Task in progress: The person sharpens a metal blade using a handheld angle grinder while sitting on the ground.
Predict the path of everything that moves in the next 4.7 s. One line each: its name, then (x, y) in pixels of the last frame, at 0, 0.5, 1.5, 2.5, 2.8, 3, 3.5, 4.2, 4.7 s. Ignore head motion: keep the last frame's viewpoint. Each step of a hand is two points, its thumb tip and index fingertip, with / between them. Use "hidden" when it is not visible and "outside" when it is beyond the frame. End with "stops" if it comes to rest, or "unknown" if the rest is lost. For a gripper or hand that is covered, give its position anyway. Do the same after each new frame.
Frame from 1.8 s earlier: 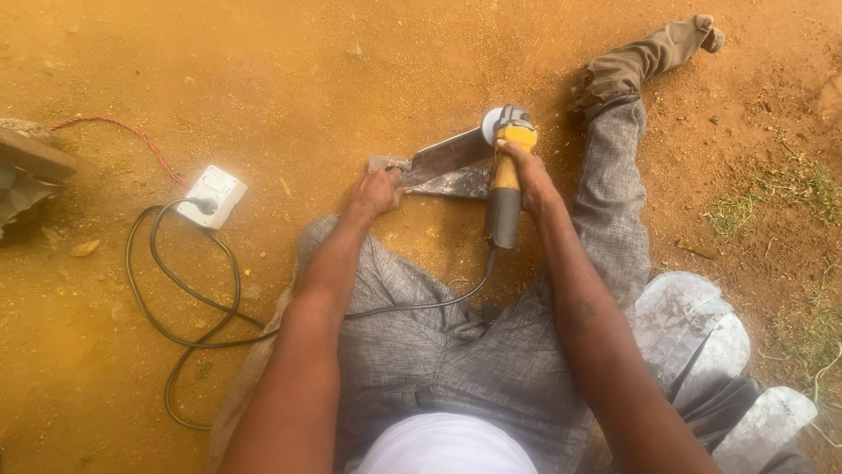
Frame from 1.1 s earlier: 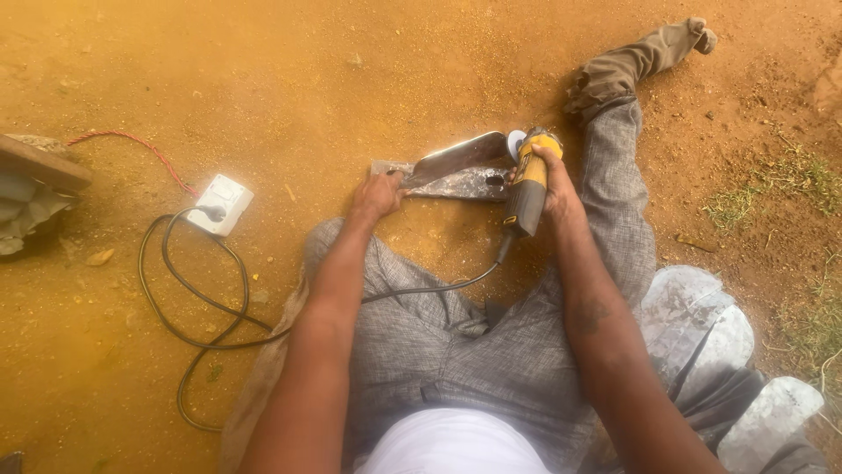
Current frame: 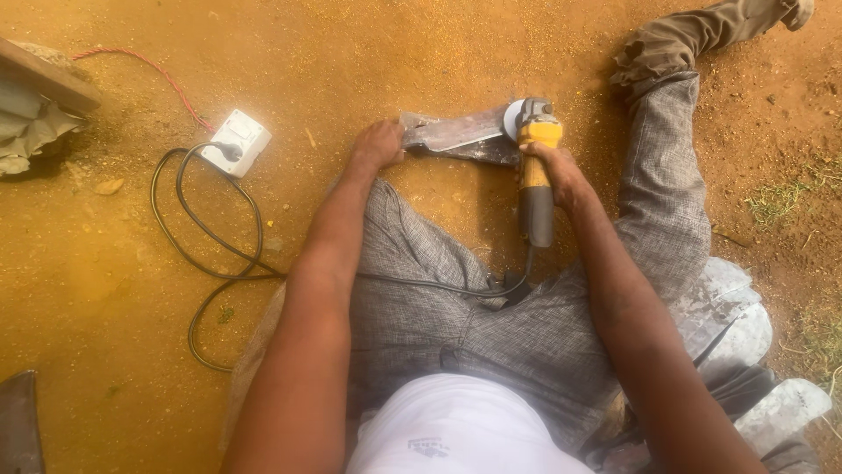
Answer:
yellow and black angle grinder: (535, 167) (535, 162) (526, 168) (530, 165) (503, 182) (488, 188) (497, 187) (561, 154) (574, 167)
shiny steel cleaver blade: (460, 130) (460, 129) (461, 128) (461, 132) (455, 133) (451, 136) (455, 131) (466, 147) (442, 148)
left hand: (390, 149)/(391, 145) (397, 159)/(396, 156) (401, 156)/(400, 159) (399, 163)/(404, 158) (391, 160)/(393, 160) (394, 160)/(395, 154) (397, 159)/(399, 157) (421, 186)/(412, 168) (445, 209)/(433, 202)
right hand: (524, 153)/(527, 151) (524, 145)/(527, 144) (518, 149)/(523, 146) (522, 144)/(525, 144) (487, 166)/(490, 164) (470, 177)/(476, 171) (478, 175)/(483, 169) (558, 131)/(559, 131) (574, 144)/(575, 143)

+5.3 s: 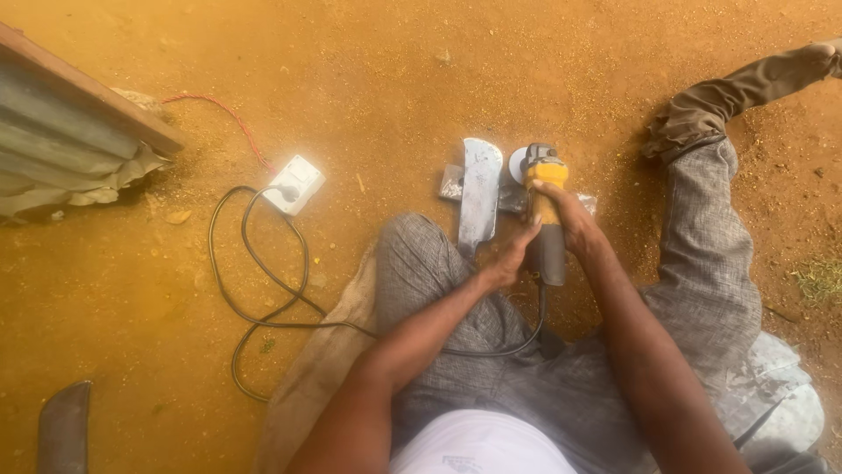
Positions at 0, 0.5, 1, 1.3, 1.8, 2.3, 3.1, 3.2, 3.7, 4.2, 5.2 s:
yellow and black angle grinder: (545, 208) (533, 205) (529, 211) (530, 208) (514, 186) (519, 185) (523, 181) (518, 179) (521, 184) (531, 210) (658, 211)
shiny steel cleaver blade: (479, 195) (479, 195) (479, 195) (479, 195) (479, 195) (479, 195) (479, 195) (479, 195) (479, 195) (479, 195) (515, 191)
left hand: (533, 222)/(540, 213) (532, 213)/(543, 221) (530, 219)/(534, 220) (529, 217)/(529, 211) (506, 191)/(523, 198) (509, 189)/(526, 190) (512, 185)/(522, 185) (504, 188)/(522, 189) (514, 191)/(530, 192) (522, 218)/(536, 218) (501, 251)/(490, 253)
right hand: (538, 183)/(535, 188) (525, 178)/(524, 191) (521, 182)/(520, 192) (522, 180)/(520, 191) (494, 159)/(507, 170) (498, 158)/(510, 170) (497, 154)/(514, 161) (494, 155)/(509, 164) (501, 155)/(509, 166) (520, 183)/(517, 190) (660, 196)/(653, 179)

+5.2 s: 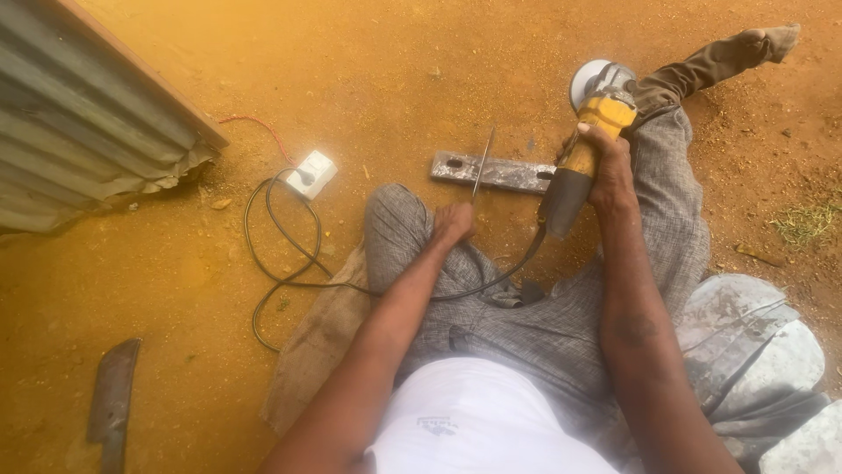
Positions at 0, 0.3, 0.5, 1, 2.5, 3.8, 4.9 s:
yellow and black angle grinder: (585, 149) (588, 149) (579, 149) (538, 165) (529, 167) (532, 165) (516, 144)
shiny steel cleaver blade: (483, 166) (476, 170) (474, 166) (459, 157) stops
left hand: (476, 225)/(466, 228) (479, 219)/(463, 216) (475, 216)/(466, 214) (506, 183)/(495, 203) (528, 165)/(541, 187) (526, 161)/(543, 183) (508, 148)/(523, 162)
right hand: (581, 131)/(581, 124) (583, 130)/(582, 125) (575, 127)/(574, 124) (530, 142)/(534, 145) (513, 147)/(521, 155) (515, 143)/(526, 153) (492, 128)/(511, 133)

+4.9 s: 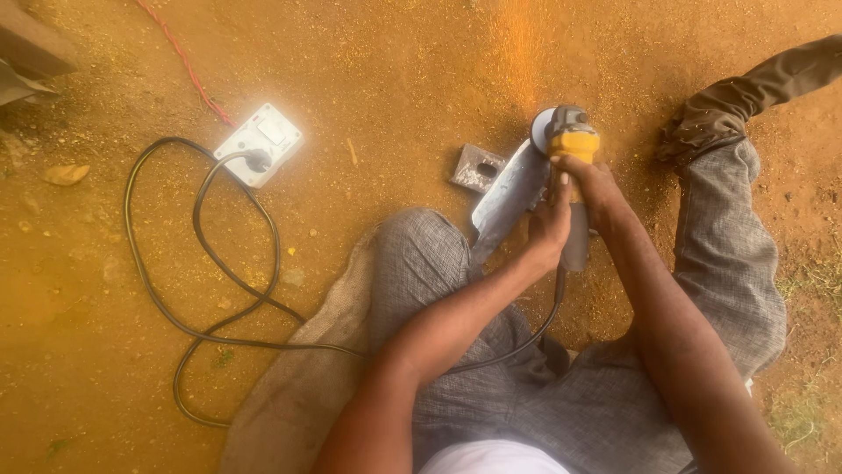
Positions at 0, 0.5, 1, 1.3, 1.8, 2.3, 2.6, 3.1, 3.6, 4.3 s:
left hand: (561, 183)/(556, 188) (560, 178)/(554, 182) (554, 189)/(558, 189) (555, 190)/(560, 192) (548, 196)/(564, 202) (559, 192)/(559, 199) (561, 187)/(562, 195) (566, 182)/(573, 200) (557, 187)/(561, 196) (574, 183)/(566, 193)
right hand: (559, 161)/(565, 160) (552, 167)/(556, 163) (549, 171)/(553, 172) (550, 175)/(552, 174) (544, 180)/(547, 184) (550, 176)/(556, 178) (558, 173)/(560, 176) (561, 169)/(561, 170) (557, 169)/(559, 168) (571, 165)/(567, 168)

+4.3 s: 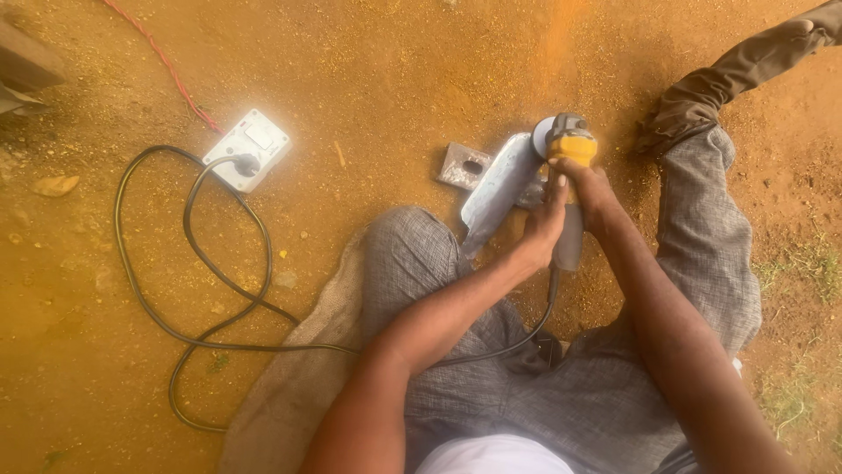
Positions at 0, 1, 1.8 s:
yellow and black angle grinder: (568, 184) (637, 217) (687, 223)
shiny steel cleaver blade: (500, 188) (492, 168) (516, 163)
left hand: (560, 180)/(555, 191) (473, 208)/(447, 209) (446, 196)/(441, 193)
right hand: (555, 162)/(553, 166) (643, 199)/(629, 188) (706, 211)/(686, 185)

